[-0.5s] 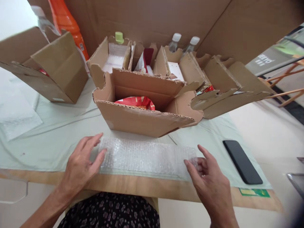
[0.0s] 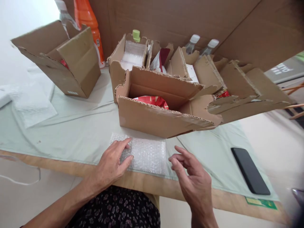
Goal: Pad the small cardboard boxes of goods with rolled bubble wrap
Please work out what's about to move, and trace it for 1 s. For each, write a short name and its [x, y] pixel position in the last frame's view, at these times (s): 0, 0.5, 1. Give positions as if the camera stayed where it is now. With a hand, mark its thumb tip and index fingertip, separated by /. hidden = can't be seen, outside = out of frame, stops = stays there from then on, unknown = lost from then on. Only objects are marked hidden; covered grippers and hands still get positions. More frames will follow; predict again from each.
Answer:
clear bubble wrap strip: [142, 155] [137, 152] [114, 155]
left hand: [128, 153]/[132, 140] [114, 143]/[109, 134] [95, 131]/[96, 127]
right hand: [172, 158]/[171, 148] [159, 148]/[160, 151] [133, 163]/[134, 159]

